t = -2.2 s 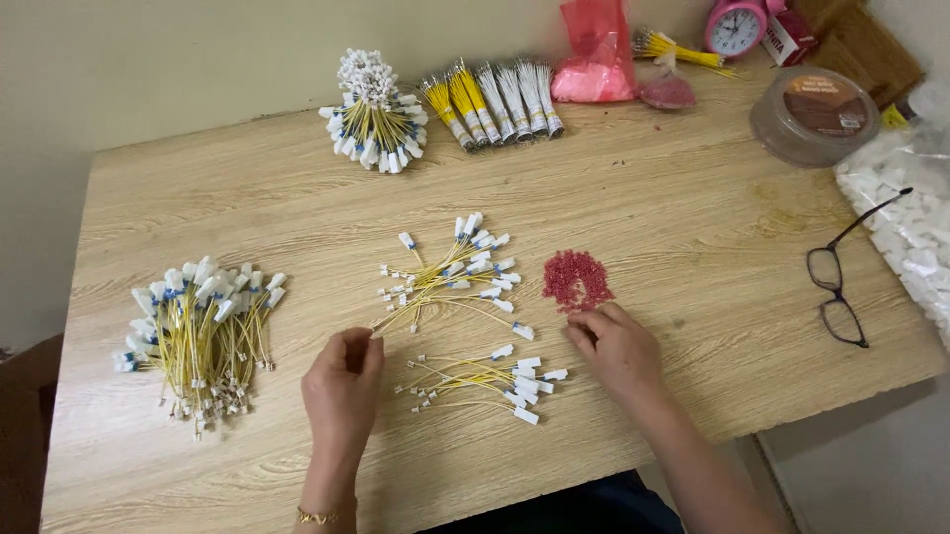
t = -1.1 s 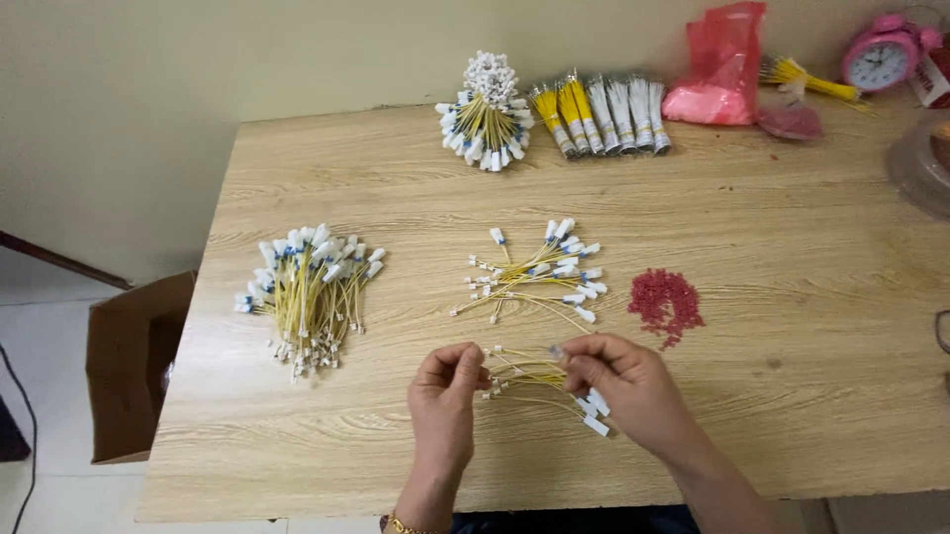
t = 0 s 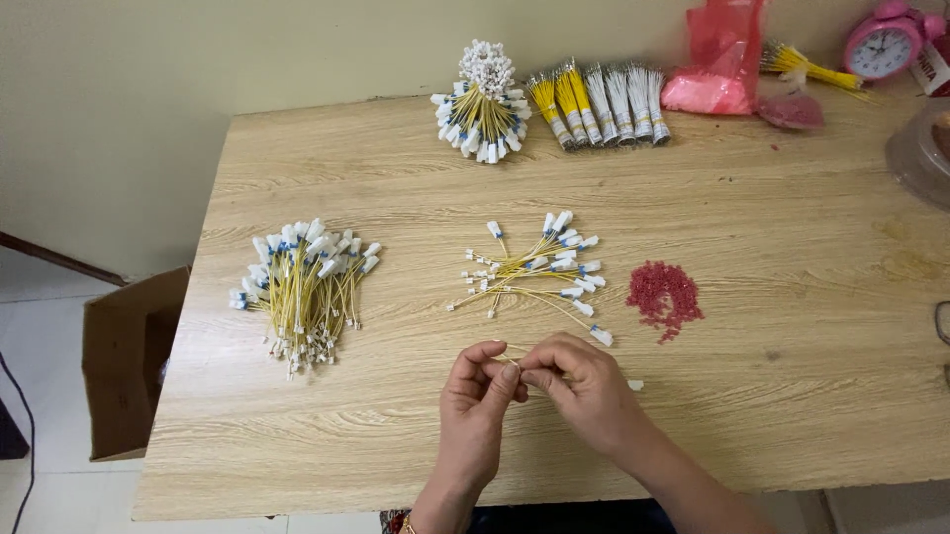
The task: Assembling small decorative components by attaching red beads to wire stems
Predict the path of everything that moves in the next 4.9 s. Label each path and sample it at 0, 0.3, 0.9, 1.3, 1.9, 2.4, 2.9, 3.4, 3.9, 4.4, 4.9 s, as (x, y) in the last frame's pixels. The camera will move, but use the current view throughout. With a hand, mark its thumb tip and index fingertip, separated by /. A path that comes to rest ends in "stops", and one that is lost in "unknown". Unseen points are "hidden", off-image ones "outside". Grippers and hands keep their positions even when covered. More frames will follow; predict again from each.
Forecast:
yellow wire with white connectors: (518, 365) (520, 365) (516, 370) (545, 353) (545, 353) (545, 353) hidden hidden hidden hidden hidden
yellow wire with white connectors: (517, 289) (517, 289) (517, 289) (517, 289) (519, 289) (482, 301) (536, 322) (524, 359) (518, 362) (522, 366) (528, 371)
left hand: (514, 369)/(504, 350) (513, 370)/(503, 348) (513, 377)/(504, 349) (456, 320)/(447, 304) (443, 315)/(441, 309) (435, 336)/(438, 324) (492, 362)/(494, 351) (503, 362)/(512, 362) (510, 370)/(505, 361) (517, 374)/(507, 357) (523, 376)/(511, 354)
right hand: (523, 372)/(522, 367) (527, 374)/(521, 366) (520, 377)/(511, 376) (592, 348)/(581, 334) (663, 347)/(662, 340) (659, 347)/(663, 345) (659, 349)/(664, 349) (544, 382)/(535, 372) (526, 374)/(517, 367) (527, 378)/(522, 373) (539, 381)/(531, 375)

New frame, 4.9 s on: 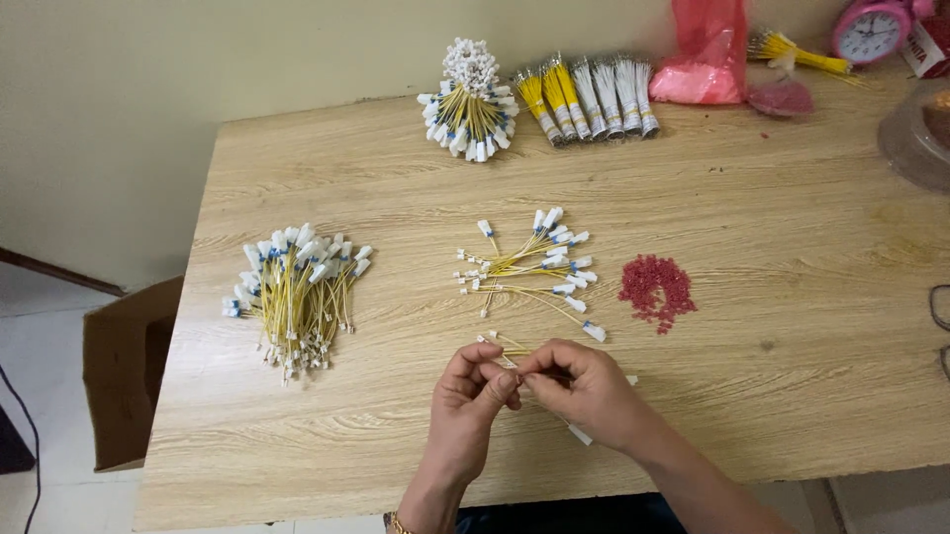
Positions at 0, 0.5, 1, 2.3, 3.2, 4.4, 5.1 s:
yellow wire with white connectors: (518, 371) (507, 363) (536, 355) hidden hidden hidden hidden
yellow wire with white connectors: (518, 289) (518, 289) (523, 286) (483, 280) (524, 328) (553, 346) (524, 370)
left hand: (512, 377)/(499, 355) (502, 371)/(497, 356) (482, 295)/(479, 284) (430, 316)/(435, 309) (489, 373)/(492, 362) (509, 373)/(510, 363) (508, 374)/(504, 372)
right hand: (529, 381)/(520, 375) (512, 374)/(500, 369) (662, 344)/(653, 331) (662, 334)/(656, 323) (674, 329)/(674, 326) (576, 382)/(573, 366) (530, 382)/(527, 373)

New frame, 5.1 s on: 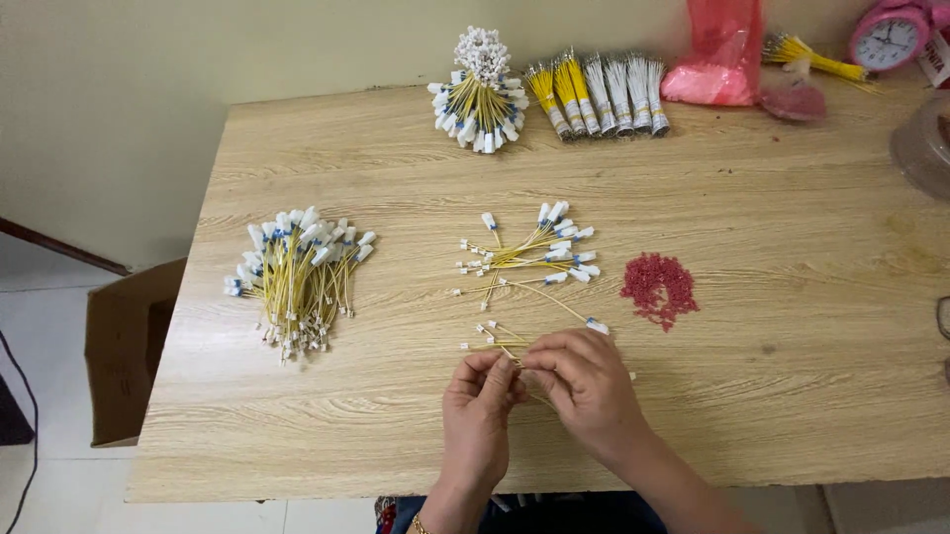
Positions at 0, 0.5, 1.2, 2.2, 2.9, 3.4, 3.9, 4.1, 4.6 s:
yellow wire with white connectors: (549, 297) (549, 297) (549, 297) (554, 295) (523, 285) (533, 312) (535, 310) (539, 321) (536, 321)
left hand: (506, 363)/(502, 361) (513, 369)/(504, 361) (515, 372)/(502, 347) (511, 283)/(508, 277) (472, 314)/(481, 307) (487, 346)/(496, 339) (497, 354)/(503, 344) stops
right hand: (528, 370)/(526, 361) (526, 374)/(522, 367) (533, 375)/(526, 371) (652, 350)/(643, 335) (693, 348)/(679, 341) (668, 336)/(676, 339) (654, 339)/(655, 328) (644, 334)/(644, 329) (614, 360)/(609, 365)

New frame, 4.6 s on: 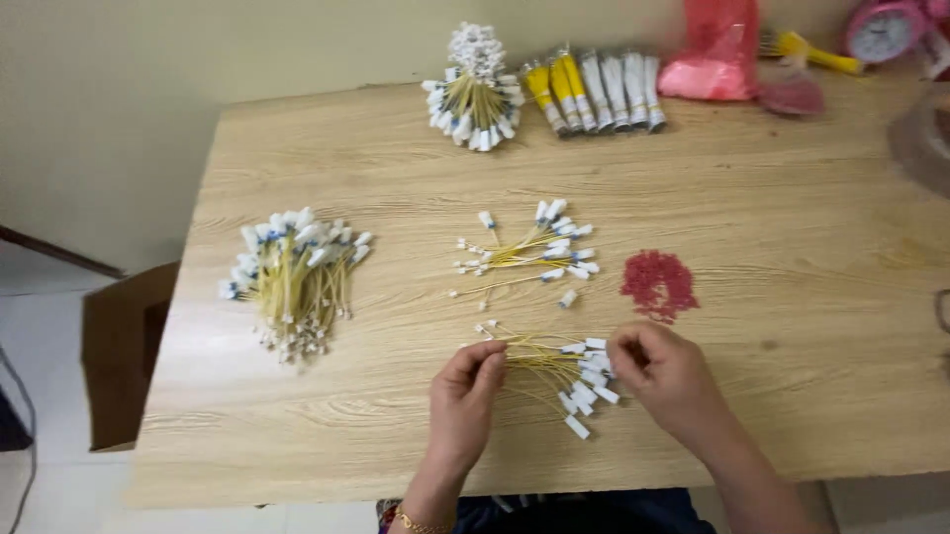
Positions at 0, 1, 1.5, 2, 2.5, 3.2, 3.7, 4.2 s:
yellow wire with white connectors: (536, 319) (521, 362) (521, 369) (533, 364) (544, 348) hidden hidden hidden
yellow wire with white connectors: (503, 283) (503, 283) (503, 283) (503, 283) (503, 283) (507, 289) (504, 288) (524, 305)
left hand: (500, 359)/(505, 350) (513, 376)/(500, 345) (515, 376)/(504, 345) (519, 384)/(507, 349) (496, 366)/(496, 351) (464, 303)/(461, 296) (458, 303)/(454, 297) (481, 334)/(480, 326)
right hand: (616, 358)/(611, 362) (524, 372)/(513, 371) (523, 376)/(520, 374) (535, 382)/(526, 380) (607, 336)/(608, 327) (657, 329)/(662, 324) (658, 330)/(664, 327) (624, 337)/(613, 324)

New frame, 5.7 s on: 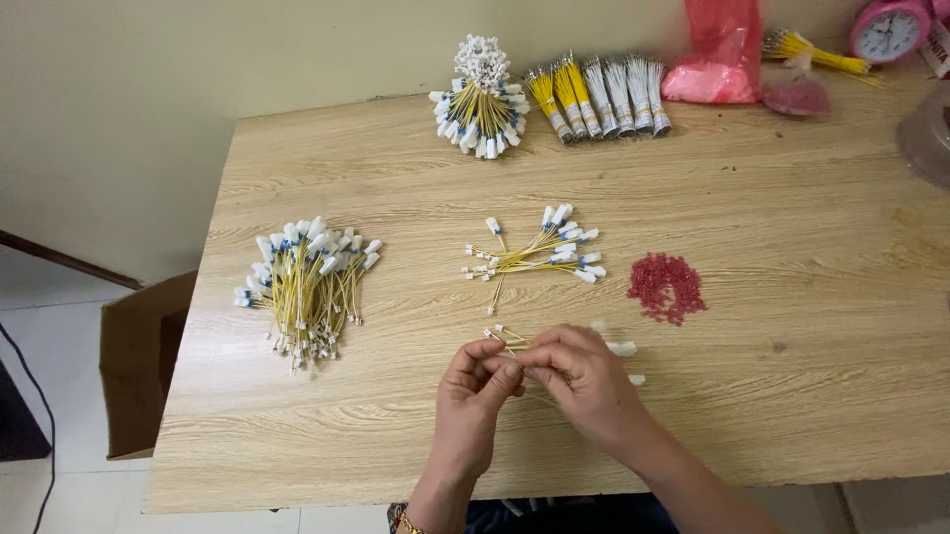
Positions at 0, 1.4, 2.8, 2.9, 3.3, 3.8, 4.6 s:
yellow wire with white connectors: hidden hidden (539, 267) (538, 267) (544, 263) (521, 296) (530, 355)
left hand: (514, 369)/(502, 349) (502, 364)/(501, 348) (495, 277)/(500, 270) (494, 277)/(497, 270) (496, 264)/(497, 257) (478, 312)/(476, 299) (497, 356)/(498, 345)
right hand: (529, 368)/(517, 362) (515, 360)/(501, 355) (695, 345)/(688, 335) (687, 347)/(685, 339) (680, 350)/(683, 345) (701, 343)/(701, 344) (547, 360)/(541, 345)

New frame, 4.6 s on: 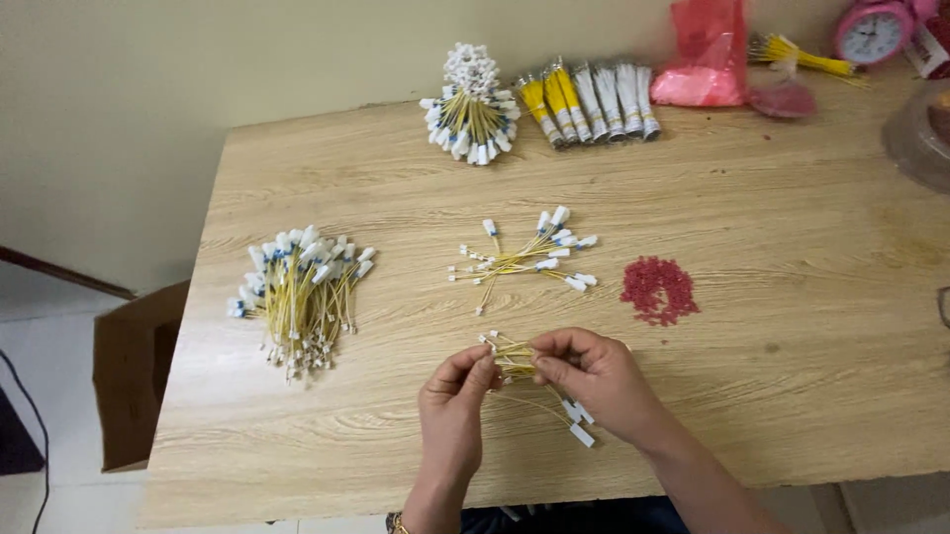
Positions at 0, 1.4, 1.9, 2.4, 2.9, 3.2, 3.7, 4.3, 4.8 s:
yellow wire with white connectors: (522, 360) (518, 373) (521, 377) (505, 355) (505, 360) (506, 364) (516, 385) (530, 353) (531, 334)
left hand: (490, 362)/(490, 351) (510, 379)/(495, 352) (515, 385)/(504, 359) (483, 364)/(475, 343) (490, 366)/(481, 345) (495, 370)/(487, 345) (506, 395)/(497, 365) (465, 314)/(468, 299) (500, 252)/(496, 248)
right hand: (540, 365)/(534, 350) (521, 377)/(514, 375) (528, 380)/(514, 380) (523, 362)/(512, 352) (515, 363)/(508, 357) (511, 368)/(502, 366) (517, 395)/(512, 392) (508, 372)/(494, 361) (699, 359)/(694, 347)

